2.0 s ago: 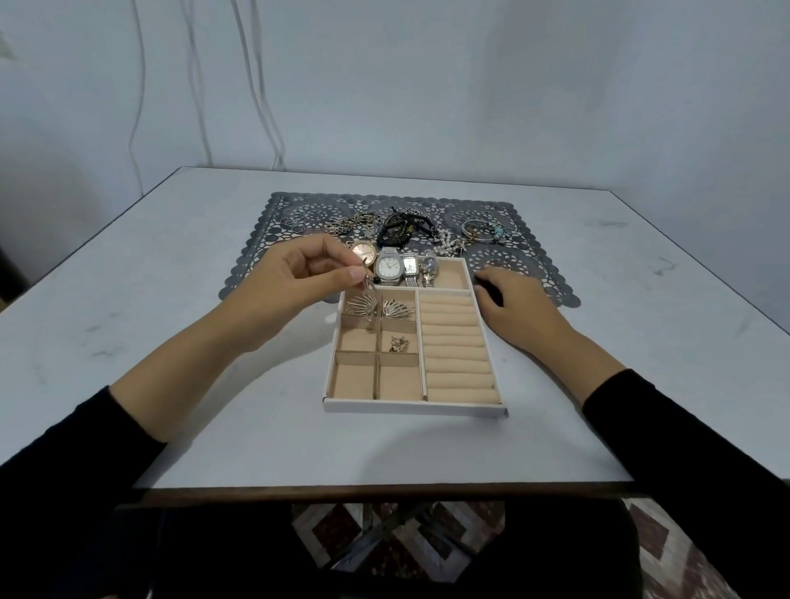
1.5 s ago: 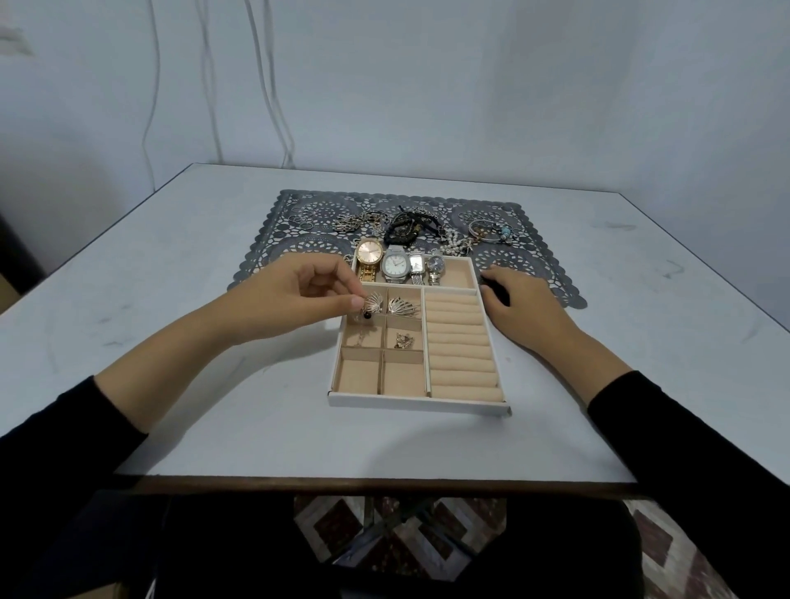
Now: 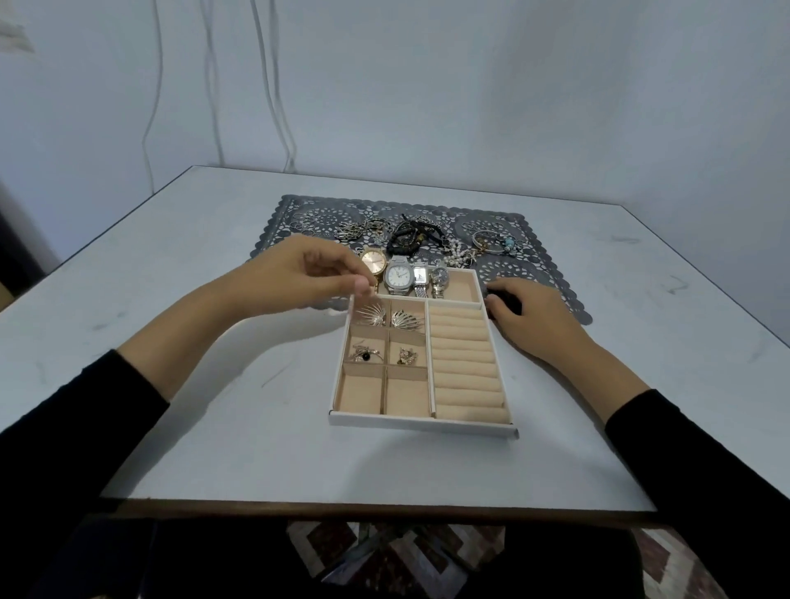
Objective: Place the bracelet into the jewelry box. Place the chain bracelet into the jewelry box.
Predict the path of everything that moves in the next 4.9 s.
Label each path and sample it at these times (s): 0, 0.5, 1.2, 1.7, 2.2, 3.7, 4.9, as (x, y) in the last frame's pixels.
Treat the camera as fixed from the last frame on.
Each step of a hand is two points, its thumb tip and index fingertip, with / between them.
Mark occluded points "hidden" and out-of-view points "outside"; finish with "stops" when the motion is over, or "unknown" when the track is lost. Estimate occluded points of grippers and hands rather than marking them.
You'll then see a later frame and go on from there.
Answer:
black bead bracelet: (404, 242) (404, 242) (404, 242) (404, 242) (404, 242) (438, 207) (447, 178)
brown bead bracelet: hidden hidden (405, 230) (405, 230) (405, 230) (411, 223) (410, 190)
left hand: (366, 283)/(374, 282) (362, 222)/(373, 219) (375, 224)/(382, 211) (368, 221)/(380, 211) (378, 230)/(402, 225) (411, 211)/(413, 210) (407, 178)/(410, 171)
right hand: (491, 294)/(484, 288) (490, 244)/(485, 231) (446, 218)/(441, 217) (437, 228)/(427, 223) (410, 229)/(401, 220) (444, 193)/(442, 187) (456, 162)/(455, 153)

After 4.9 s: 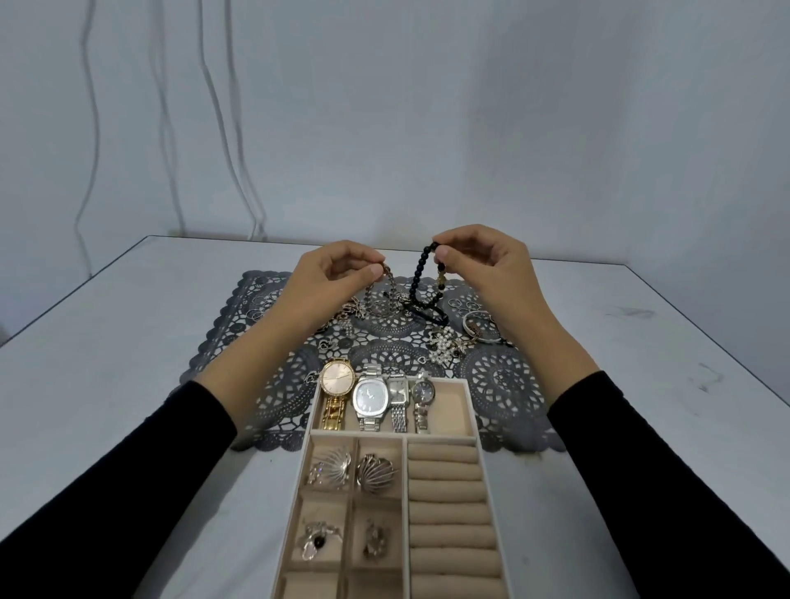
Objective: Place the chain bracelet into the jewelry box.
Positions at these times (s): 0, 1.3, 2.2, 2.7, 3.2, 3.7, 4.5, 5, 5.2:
black bead bracelet: (427, 277) (368, 573) outside outside outside outside outside outside outside
brown bead bracelet: (381, 293) (295, 455) (294, 454) (296, 450) (295, 452) (295, 456) (304, 459) stops
left hand: (380, 269)/(383, 261) (301, 377)/(304, 363) (303, 381)/(304, 366) (302, 383)/(304, 365) (304, 381)/(305, 366) (305, 383)/(305, 368) (313, 389)/(315, 374) stops
right hand: (438, 253)/(436, 242) (389, 500)/(379, 483) (389, 574)/(372, 545) (376, 577)/(355, 548) (402, 578)/(380, 558) (396, 592)/(379, 573) outside outside outside

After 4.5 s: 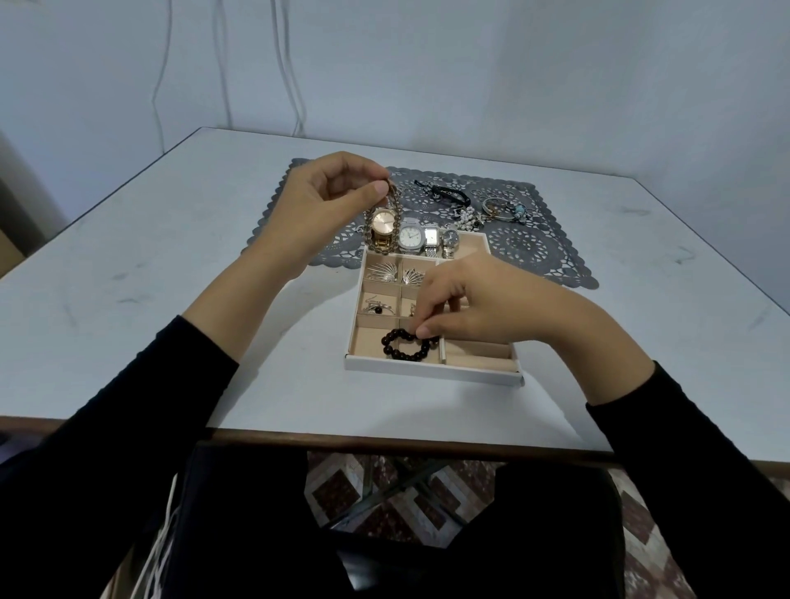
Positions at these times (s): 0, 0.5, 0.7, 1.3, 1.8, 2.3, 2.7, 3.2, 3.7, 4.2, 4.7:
brown bead bracelet: (384, 217) (383, 219) (383, 219) (382, 216) (381, 216) (386, 221) (396, 240) (380, 300) (378, 309) (378, 310) (375, 335)
left hand: (383, 191)/(385, 179) (382, 192)/(384, 180) (381, 192)/(383, 180) (379, 189)/(381, 177) (379, 190)/(382, 178) (384, 194)/(387, 179) (397, 209)/(397, 194) (380, 266)/(384, 251) (376, 276)/(390, 264) (375, 278)/(390, 266) (395, 324)/(399, 309)
right hand: (413, 332)/(407, 330) (389, 327)/(371, 316) (386, 339)/(371, 334) (405, 333)/(399, 323) (420, 324)/(407, 321) (496, 240)/(486, 233) (501, 269)/(507, 277) (500, 268)/(506, 282) (498, 268)/(503, 278) stops

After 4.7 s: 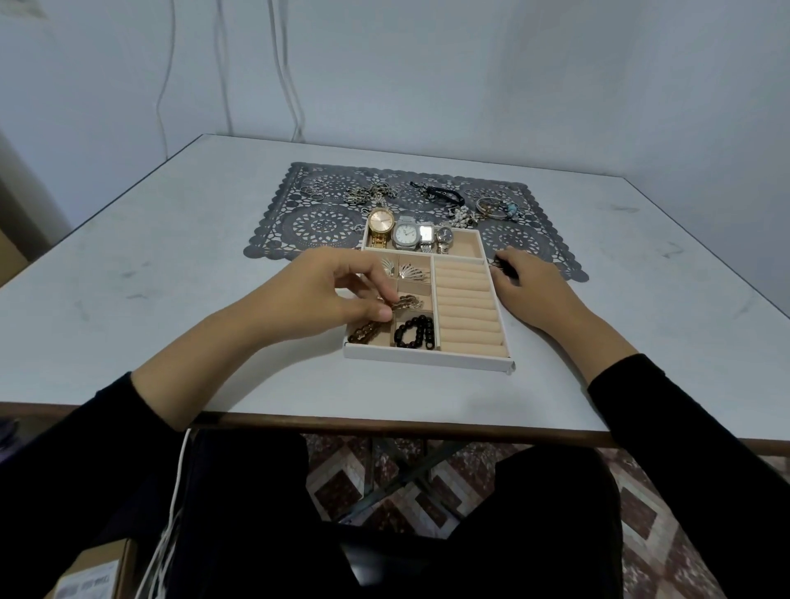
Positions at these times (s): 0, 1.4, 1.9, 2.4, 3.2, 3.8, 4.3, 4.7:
left hand: (391, 314)/(395, 299) (381, 305)/(411, 315) (360, 302)/(388, 318) (356, 299)/(389, 322) (379, 316)/(390, 314) (384, 324)/(394, 317) (385, 293)/(400, 286) (362, 209)/(373, 203)
right hand: (492, 264)/(494, 269) (492, 264)/(496, 268) (491, 263)/(495, 266) (492, 264)/(495, 266) (491, 264)/(494, 266) (492, 265)/(495, 269) (491, 261)/(495, 262) (502, 228)/(504, 217)

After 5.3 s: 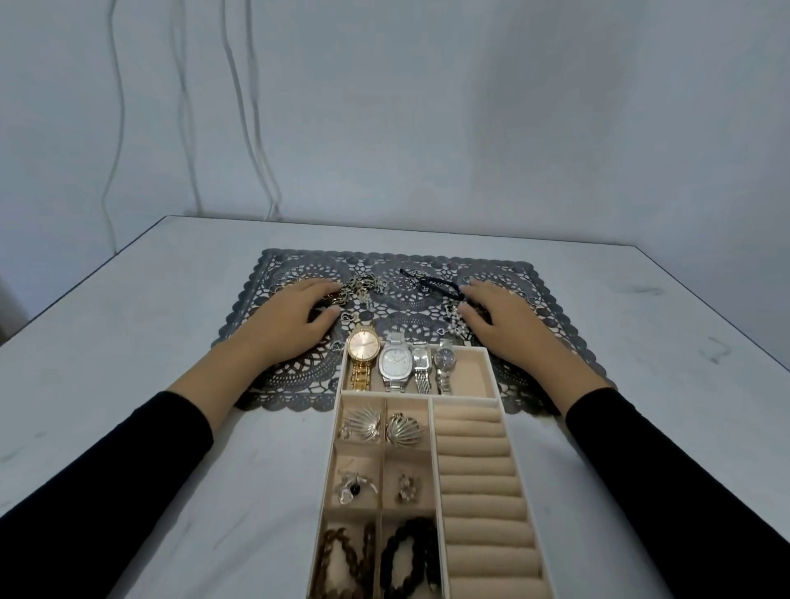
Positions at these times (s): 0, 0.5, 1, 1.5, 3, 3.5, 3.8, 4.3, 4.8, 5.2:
gold dangling earring: hidden hidden (369, 304) (382, 302) (391, 306) (393, 305) (397, 288) (403, 267) (404, 325) (405, 412)
silver heart earring: hidden (363, 313) (363, 313) (360, 317) (359, 300) (359, 292) (359, 287) (349, 288) (345, 342) (344, 368)
left hand: (338, 306)/(340, 280) (345, 297)/(356, 276) (352, 312)/(358, 305) (356, 315)/(359, 312) (359, 288)/(359, 292) (358, 281)/(358, 285) (357, 276)/(358, 280) (347, 272)/(349, 275) (343, 329)/(345, 329) (336, 355)/(340, 353)
right hand: (460, 306)/(460, 286) (415, 285)/(409, 269) (377, 309)/(363, 302) (388, 309)/(381, 302) (393, 303)/(383, 292) (396, 307)/(397, 301) (399, 284)/(401, 280) (405, 264)/(408, 257) (414, 328)/(413, 312) (415, 407)/(409, 387)

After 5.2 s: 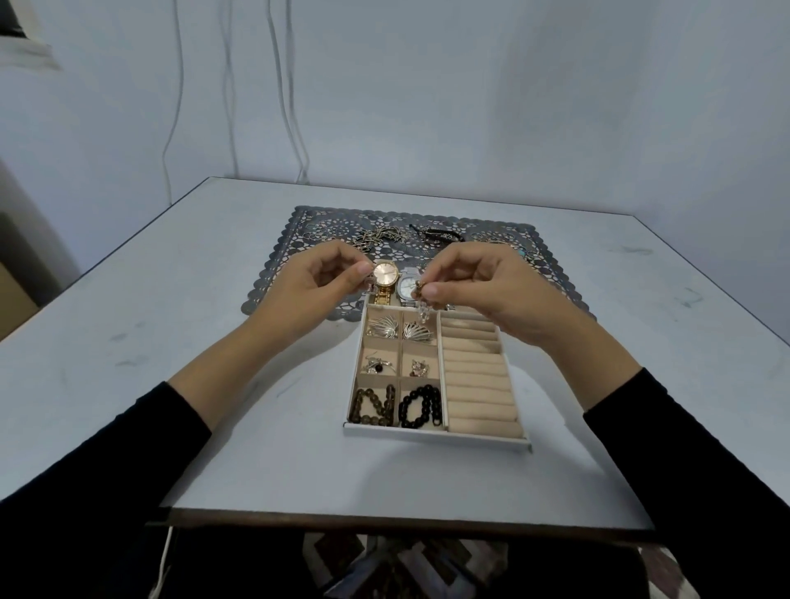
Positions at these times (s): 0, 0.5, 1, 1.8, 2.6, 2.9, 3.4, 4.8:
gold dangling earring: (420, 300) (414, 350) (416, 365) stops
silver heart earring: (372, 279) (375, 278) (377, 284) (381, 288) (390, 318) (387, 341) (383, 363) (385, 409)
left hand: (366, 268)/(369, 270) (370, 269)/(374, 269) (371, 273)/(373, 275) (376, 278)/(379, 280) (395, 310)/(396, 310) (393, 331)/(395, 333) (392, 355)/(399, 354) (343, 244)/(340, 223)
right hand: (428, 296)/(423, 285) (419, 343)/(412, 333) (419, 356)/(410, 351) (441, 313)/(429, 302) (509, 314)/(510, 313) (508, 314)/(509, 312) (509, 313)/(510, 311) (452, 245)/(448, 231)

